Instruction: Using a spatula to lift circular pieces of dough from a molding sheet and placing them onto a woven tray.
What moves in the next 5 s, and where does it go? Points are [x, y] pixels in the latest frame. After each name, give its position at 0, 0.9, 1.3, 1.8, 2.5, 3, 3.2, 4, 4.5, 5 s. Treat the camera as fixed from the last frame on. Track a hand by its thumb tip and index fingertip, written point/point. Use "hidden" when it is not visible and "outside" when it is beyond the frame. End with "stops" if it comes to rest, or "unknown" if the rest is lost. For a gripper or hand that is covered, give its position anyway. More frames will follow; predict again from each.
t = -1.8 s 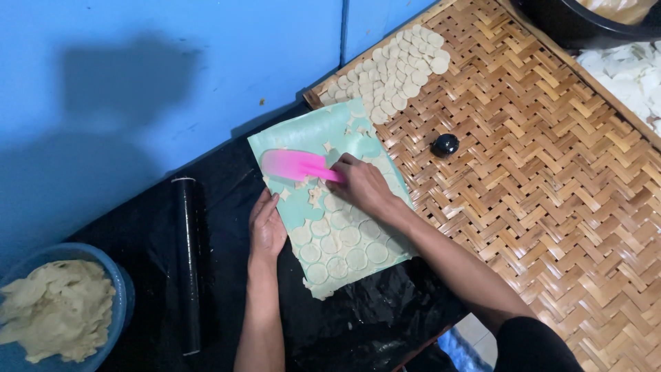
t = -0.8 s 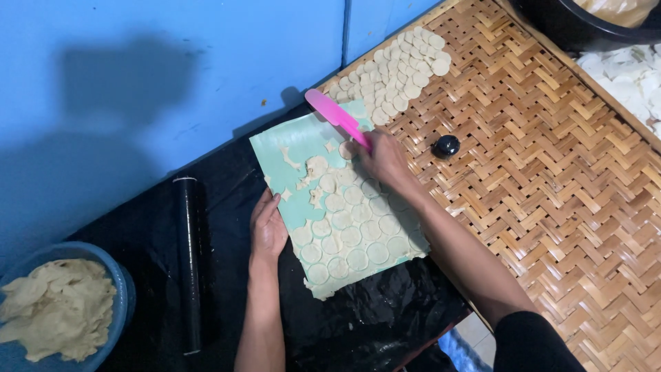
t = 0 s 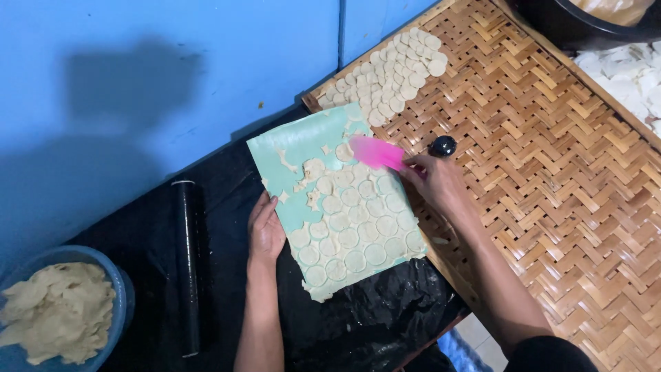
pink spatula: [386, 157] [473, 59] [469, 58] [462, 60] [359, 166] [352, 170] [353, 165] [326, 190] [334, 193] [382, 141]
round dough piece: [344, 152] [449, 38] [444, 43] [443, 44] [441, 46] [441, 46] [441, 46] hidden hidden hidden
round dough piece: [314, 168] [314, 168] [314, 168] [314, 168] [314, 168] [317, 166] [320, 157] [297, 193] [304, 194] [353, 128]
left hand: [274, 199]/[280, 179] [276, 198]/[282, 179] [276, 198]/[282, 179] [275, 198]/[281, 181] [276, 199]/[280, 179] [277, 200]/[283, 181] [277, 199]/[284, 180] [285, 195]/[286, 180] [284, 195]/[285, 177] [289, 200]/[287, 178]
right hand: [403, 171]/[407, 161] [481, 83]/[487, 80] [477, 77]/[482, 71] [477, 91]/[481, 77] [387, 185]/[382, 172] [379, 184]/[381, 181] [382, 182]/[382, 182] [356, 202]/[357, 198] [366, 205]/[364, 203] [413, 168]/[410, 166]

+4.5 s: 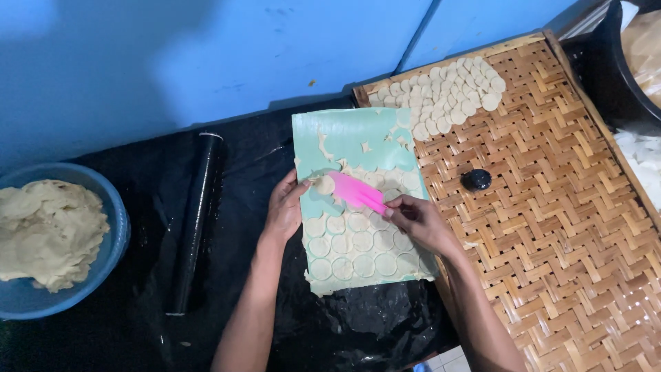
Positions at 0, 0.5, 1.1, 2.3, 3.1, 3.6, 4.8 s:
pink spatula: [357, 193] [418, 157] [509, 130] [426, 202] [421, 173] [457, 197] [445, 199]
round dough piece: [325, 185] [393, 135] [492, 105] hidden hidden hidden hidden
right hand: [386, 214]/[383, 211] [441, 192]/[438, 189] [517, 157]/[521, 156] [444, 232]/[449, 218] [437, 203]/[442, 195] [472, 224]/[481, 220] [463, 222]/[469, 219]

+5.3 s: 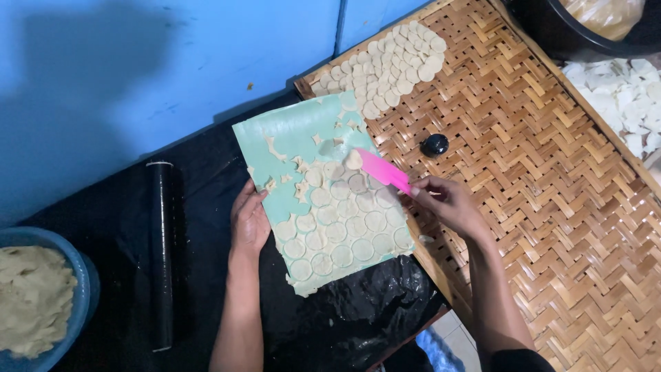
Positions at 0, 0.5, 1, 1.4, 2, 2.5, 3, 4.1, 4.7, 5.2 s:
pink spatula: [383, 172] [345, 172] [324, 193] [325, 193] [355, 175] [445, 87] [384, 153] [324, 188] [337, 179] [457, 82]
round dough piece: [353, 159] [310, 167] [291, 199] [291, 197] [319, 171] [420, 62] [350, 147] [288, 191] [303, 176] [437, 59]
left hand: [263, 192]/[267, 169] [261, 192]/[265, 170] [276, 202]/[268, 167] [286, 205]/[270, 167] [284, 203]/[270, 171] [280, 195]/[259, 183] [272, 196]/[278, 195] [274, 198]/[281, 193] [274, 200]/[275, 197] [280, 200]/[277, 196]
right hand: [414, 195]/[412, 193] [379, 185]/[375, 184] [351, 206]/[356, 199] [355, 205]/[357, 202] [387, 196]/[383, 192] [462, 118]/[464, 111] [414, 169]/[406, 168] [357, 199]/[354, 199] [370, 194]/[365, 193] [466, 110]/[471, 107]

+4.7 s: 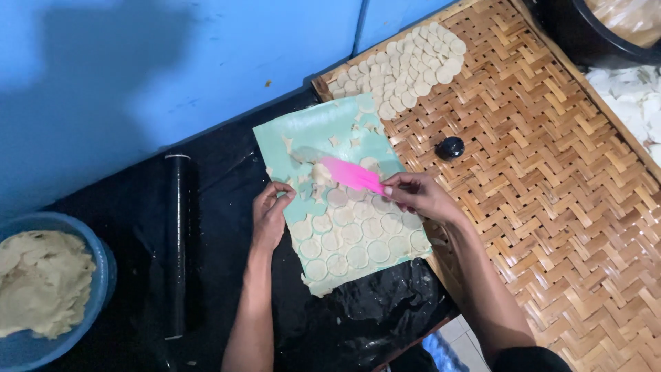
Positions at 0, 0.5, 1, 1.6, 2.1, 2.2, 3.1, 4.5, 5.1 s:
pink spatula: [354, 177] [481, 83] [492, 67] [420, 130] [415, 184] [414, 185] [425, 159] [395, 174] [332, 182]
round dough piece: [321, 173] [461, 59] [467, 53] [467, 53] [467, 53] [467, 53] [467, 53] [467, 53] hidden
round dough piece: [369, 164] [369, 164] [369, 164] [369, 164] [369, 164] [369, 164] [369, 164] [367, 159] [300, 173]
right hand: [387, 194]/[381, 192] [489, 112]/[494, 109] [499, 92]/[506, 85] [444, 158]/[445, 146] [442, 206]/[445, 195] [439, 210]/[441, 198] [440, 184]/[449, 181] [423, 194]/[421, 190] [362, 202]/[364, 201]

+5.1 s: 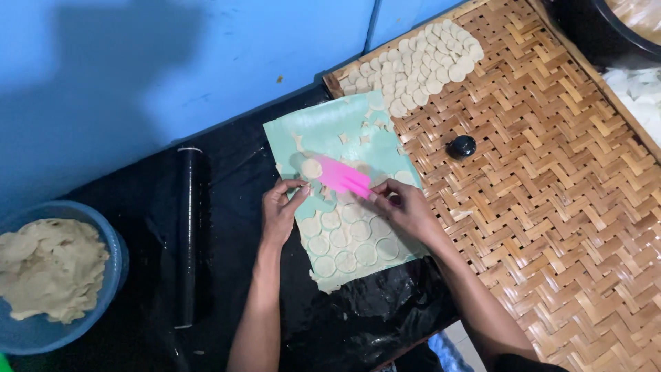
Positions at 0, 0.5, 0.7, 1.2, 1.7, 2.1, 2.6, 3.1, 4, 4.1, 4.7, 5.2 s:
pink spatula: [343, 178] [422, 140] [490, 105] [508, 77] [516, 74] [449, 136] [401, 177] [411, 157] [350, 180] [349, 183] [361, 170] [435, 119]
round dough piece: [311, 168] [392, 117] [468, 79] [488, 58] stops
round dough piece: hidden [363, 169] [363, 169] [363, 169] [363, 169] [363, 169] [363, 169] [379, 141] [316, 179] [315, 182] [329, 162] [401, 102]
left hand: [307, 191]/[307, 187] [308, 191]/[307, 186] [302, 190]/[306, 185] [303, 185]/[302, 184] [302, 184]/[304, 182] [297, 184]/[282, 153] [299, 185]/[283, 153] [297, 184]/[282, 153] [298, 185]/[307, 176] [302, 188]/[306, 180] stops
right hand: [372, 199]/[374, 198] [444, 170]/[443, 168] [501, 138]/[505, 136] [514, 102]/[520, 102] [526, 103]/[532, 94] [475, 166]/[480, 156] [428, 195]/[427, 185] [436, 185]/[435, 181] [386, 194]/[385, 195] [384, 196]/[384, 198] [394, 191]/[390, 190] [460, 147]/[459, 145]

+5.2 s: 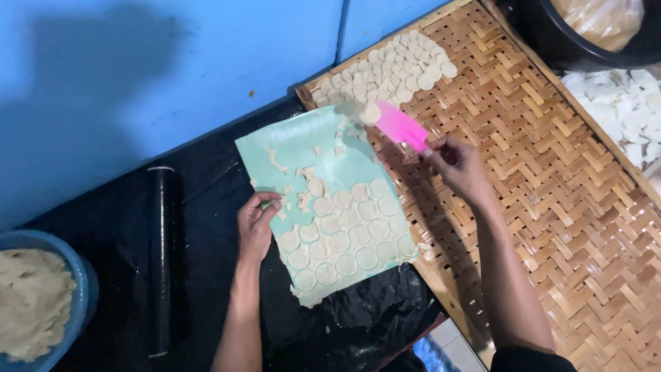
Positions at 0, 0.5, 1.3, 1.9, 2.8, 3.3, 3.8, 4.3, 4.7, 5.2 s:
pink spatula: [403, 128] [458, 38] [464, 27] [369, 187] [358, 184] [353, 184] [358, 179] [285, 174] [301, 154] [301, 145]
round dough piece: [370, 113] [435, 19] hidden hidden hidden hidden hidden hidden hidden hidden
round dough piece: [316, 187] [316, 187] [316, 187] [316, 187] [316, 187] [321, 185] [313, 198] [310, 191] [308, 185] [302, 188]
left hand: [279, 205]/[279, 199] [270, 203]/[276, 199] [275, 197]/[272, 176] [270, 196]/[273, 198] [278, 194]/[278, 185] [277, 196]/[282, 189] [280, 198]/[285, 188] [278, 198]/[284, 189] [285, 201]/[287, 186] [294, 202]/[291, 189]
right hand: [427, 153]/[427, 151] [470, 60]/[477, 56] [479, 57]/[480, 48] [402, 210]/[400, 194] [386, 200]/[386, 191] [382, 197]/[381, 193] [374, 204]/[383, 193] [310, 198]/[314, 188] [310, 189]/[313, 185] [306, 185]/[308, 180]

